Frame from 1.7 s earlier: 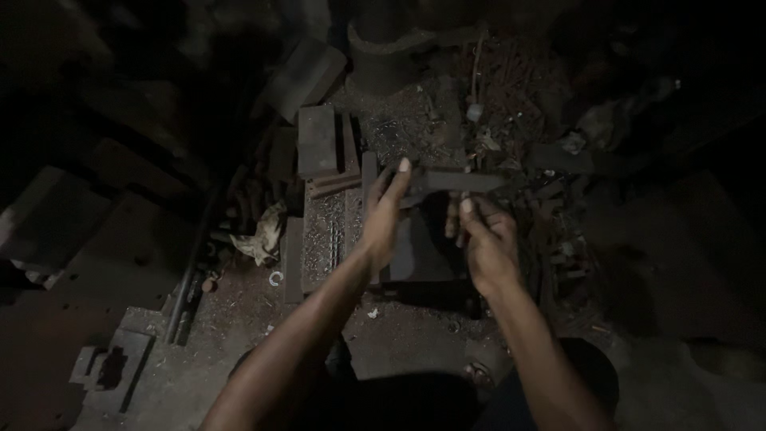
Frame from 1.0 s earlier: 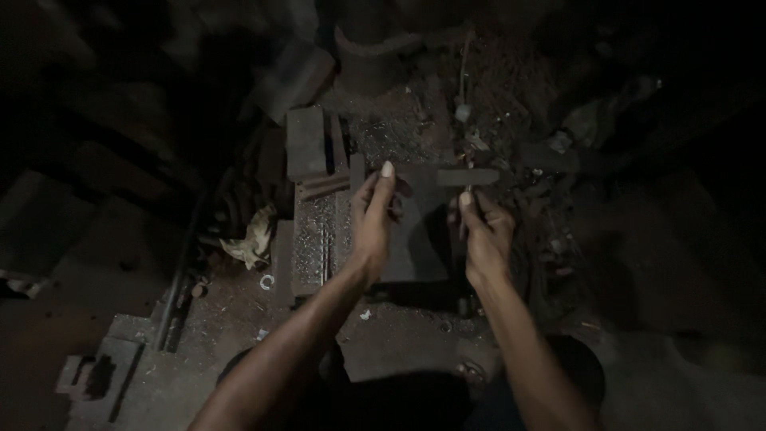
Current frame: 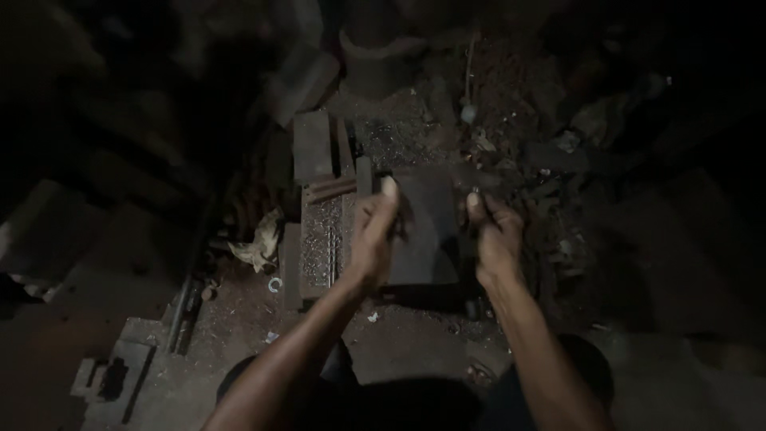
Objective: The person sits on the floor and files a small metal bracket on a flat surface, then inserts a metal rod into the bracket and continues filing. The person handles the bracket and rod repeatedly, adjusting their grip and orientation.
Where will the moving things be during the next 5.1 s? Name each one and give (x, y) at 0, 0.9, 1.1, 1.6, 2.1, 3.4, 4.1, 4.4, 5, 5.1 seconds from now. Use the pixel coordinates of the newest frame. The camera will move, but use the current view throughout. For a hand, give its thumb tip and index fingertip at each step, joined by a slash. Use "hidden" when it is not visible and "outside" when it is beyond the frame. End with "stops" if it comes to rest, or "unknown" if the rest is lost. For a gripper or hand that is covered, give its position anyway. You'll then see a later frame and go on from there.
flat metal bracket with holes: (470, 176) (466, 182) (472, 190) (469, 185) (482, 181) (494, 208) (498, 209) (488, 217) (503, 205) (501, 206)
short shiny metal rod: (472, 204) (467, 210) (465, 225) (462, 216) (479, 200) (489, 222) (494, 223) (487, 229) (499, 219) (497, 221)
left hand: (386, 193)/(395, 228) (443, 211)/(430, 245) (381, 165)/(374, 166) (434, 190)/(430, 187) (477, 241)/(476, 231) (436, 210)/(431, 196) (432, 208)/(430, 208) (435, 206)/(412, 192) (419, 198)/(421, 194) (425, 203)/(415, 183)
right hand: (469, 196)/(463, 199) (470, 198)/(464, 202) (463, 204)/(452, 208) (465, 205)/(456, 207) (479, 201)/(471, 208) (488, 232)/(480, 224) (493, 231)/(484, 234) (485, 235)/(466, 246) (496, 225)/(484, 223) (493, 226)/(478, 226)

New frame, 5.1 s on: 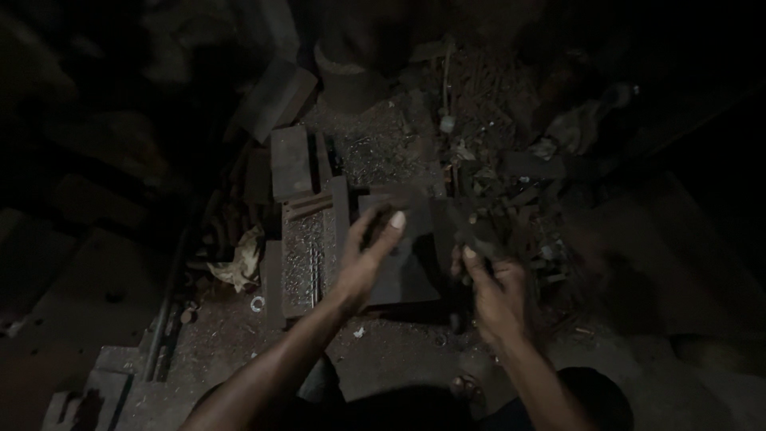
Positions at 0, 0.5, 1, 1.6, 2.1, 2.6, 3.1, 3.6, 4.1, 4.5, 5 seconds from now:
flat metal bracket with holes: (472, 227) (486, 220) (473, 232) (491, 228) (460, 238) (477, 226) (458, 241) (485, 222) (456, 250) (461, 225) (414, 247)
short shiny metal rod: (469, 242) (471, 244) (473, 246) (466, 249) (461, 251) (475, 240) (456, 256) (484, 234) (450, 261) hidden hidden
left hand: (396, 230)/(388, 208) (458, 337)/(444, 338) (405, 238)/(386, 218) (447, 300)/(441, 308) (415, 233)/(397, 220) (423, 243)/(425, 246) (418, 233)/(409, 227) (441, 275)/(439, 288) (421, 234)/(400, 233) (418, 244)/(388, 228) (389, 219)/(399, 224)
right hand: (465, 248)/(452, 248) (478, 238)/(468, 256) (471, 254)/(459, 251) (483, 241)/(471, 243) (457, 255)/(445, 260) (475, 247)/(464, 249) (459, 262)/(441, 261) (480, 239)/(470, 242) (452, 267)/(439, 282) (460, 244)/(451, 259) (418, 273)/(413, 283)

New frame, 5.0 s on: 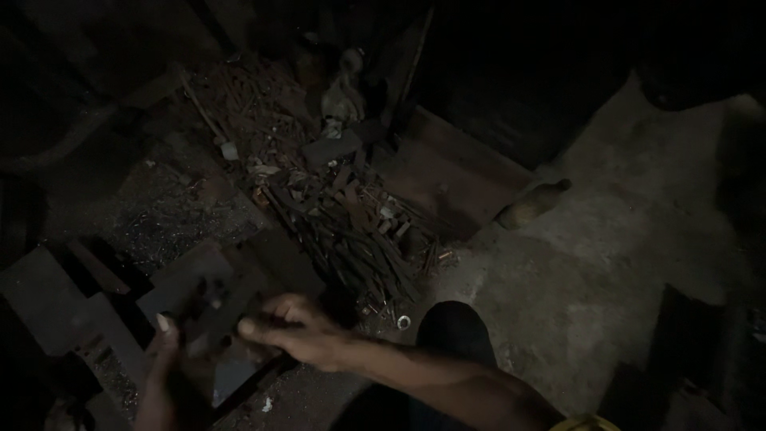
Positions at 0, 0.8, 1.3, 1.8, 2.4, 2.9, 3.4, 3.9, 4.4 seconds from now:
flat metal bracket with holes: (225, 311) (249, 261) (219, 312) (236, 290) (257, 256) (249, 295) (214, 283) (204, 270) (219, 278)
short shiny metal rod: hidden hidden hidden (239, 291) (264, 269) (247, 283) (228, 272) (200, 267) (229, 268)
left hand: (162, 313)/(196, 298) (187, 333)/(189, 335) (189, 326)/(224, 346) (224, 318)/(215, 304) (252, 314)/(236, 290) (265, 315)/(262, 314) (252, 298)/(250, 303) (240, 284)/(233, 304) (261, 290)/(256, 297)
right hand: (247, 331)/(254, 340) (262, 281)/(268, 295) (244, 324)/(286, 324) (258, 306)/(261, 323) (267, 279)/(258, 276) (268, 313)/(266, 297) (221, 272)/(211, 249) outside/(249, 430) (243, 258)/(232, 241)

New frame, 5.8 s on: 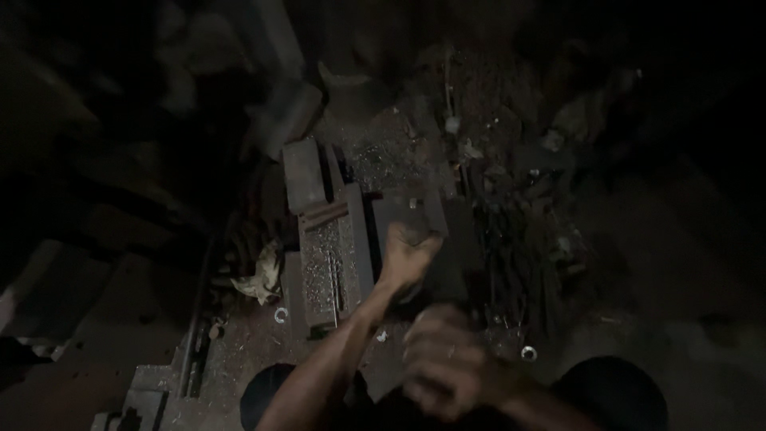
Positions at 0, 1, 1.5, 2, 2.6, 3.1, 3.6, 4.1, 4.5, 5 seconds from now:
flat metal bracket with holes: (413, 213) (422, 220) (434, 221) (425, 220) (418, 223) (430, 229) (461, 252) (439, 227) (436, 225) (429, 229)
short shiny metal rod: (413, 206) (422, 215) (435, 217) (427, 214) (417, 216) (432, 221) (465, 247) (439, 221) (437, 220) (430, 221)
left hand: (438, 240)/(430, 253) (443, 242)/(430, 259) (451, 249)/(435, 266) (441, 247)/(437, 259) (435, 247)/(424, 252) (447, 255)/(439, 255) (473, 288)/(467, 279) (455, 257)/(450, 266) (454, 253)/(445, 267) (441, 249)/(438, 250)
right hand: (414, 389)/(414, 377) (428, 350)/(413, 328) (511, 246)/(504, 229) (469, 309)/(457, 281) (451, 343)/(438, 330) (542, 262)/(521, 242) (537, 217)/(501, 209) (529, 301)/(498, 309) (558, 238)/(534, 214) (479, 329)/(454, 309)

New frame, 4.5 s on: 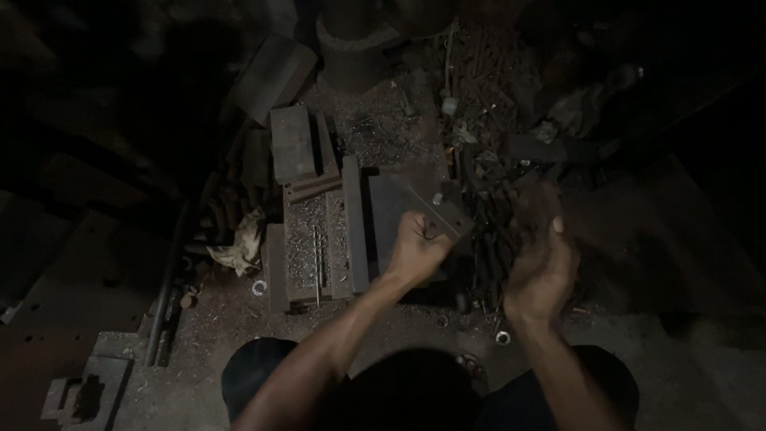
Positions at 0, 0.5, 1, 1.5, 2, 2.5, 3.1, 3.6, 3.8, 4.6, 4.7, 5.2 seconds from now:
flat metal bracket with holes: (436, 205) (426, 208) (449, 226) (417, 200) (454, 228) (427, 201) (450, 230) (447, 236) (457, 232) (457, 280) (457, 282) (452, 263)
short shiny metal rod: (437, 200) (429, 200) (449, 222) (417, 194) (457, 223) (428, 194) (451, 224) (450, 229) (441, 244) (461, 279) (460, 280) (455, 260)
left hand: (451, 235)/(441, 248) (437, 230)/(435, 231) (463, 252)/(450, 259) (430, 226)/(414, 237) (466, 267)/(459, 259) (443, 238)/(435, 237) (459, 269)/(450, 263) (451, 255)/(440, 272) (441, 262)/(441, 246) (432, 281)/(440, 266) (435, 284)/(442, 271) (439, 280)/(445, 274)
right hand: (564, 227)/(541, 201) (481, 313)/(454, 291) (553, 212)/(523, 189) (461, 338)/(452, 335) (579, 211)/(518, 188) (505, 316)/(498, 336) (502, 233)/(501, 201) (455, 251)/(472, 218) (453, 248)/(456, 217) (455, 298)/(453, 262) (452, 299)/(457, 266) (453, 282)/(458, 253)

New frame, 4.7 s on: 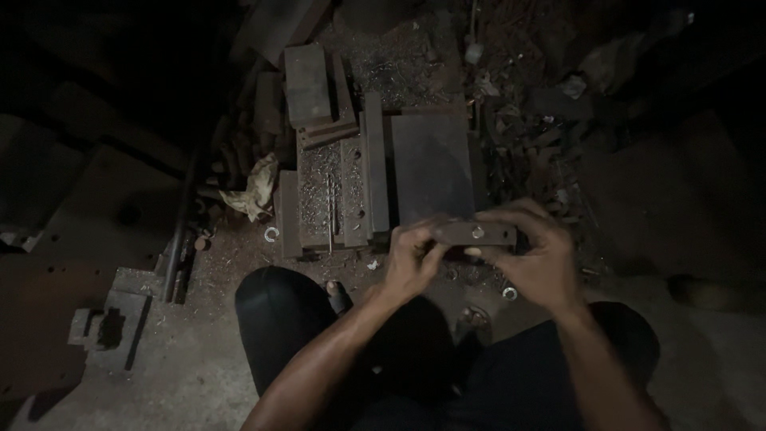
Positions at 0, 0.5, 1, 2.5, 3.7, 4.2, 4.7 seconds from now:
flat metal bracket with holes: (475, 233) (472, 214) (555, 180) (507, 198) (494, 214) (475, 217) (467, 234)
short shiny metal rod: (478, 232) (473, 212) (471, 221) (475, 232) (469, 232) (460, 233) (463, 235)
left hand: (452, 235)/(459, 222) (455, 232)/(462, 226) (468, 239)/(469, 224) (468, 244)/(476, 233) (466, 244)/(463, 235) (460, 242)/(458, 231) (454, 236)/(458, 227)
right hand: (469, 251)/(478, 216) (472, 233)/(480, 203) (579, 181)/(559, 174) (526, 202)/(527, 199) (496, 231)/(510, 205) (482, 238)/(493, 203) (465, 247)/(495, 216)

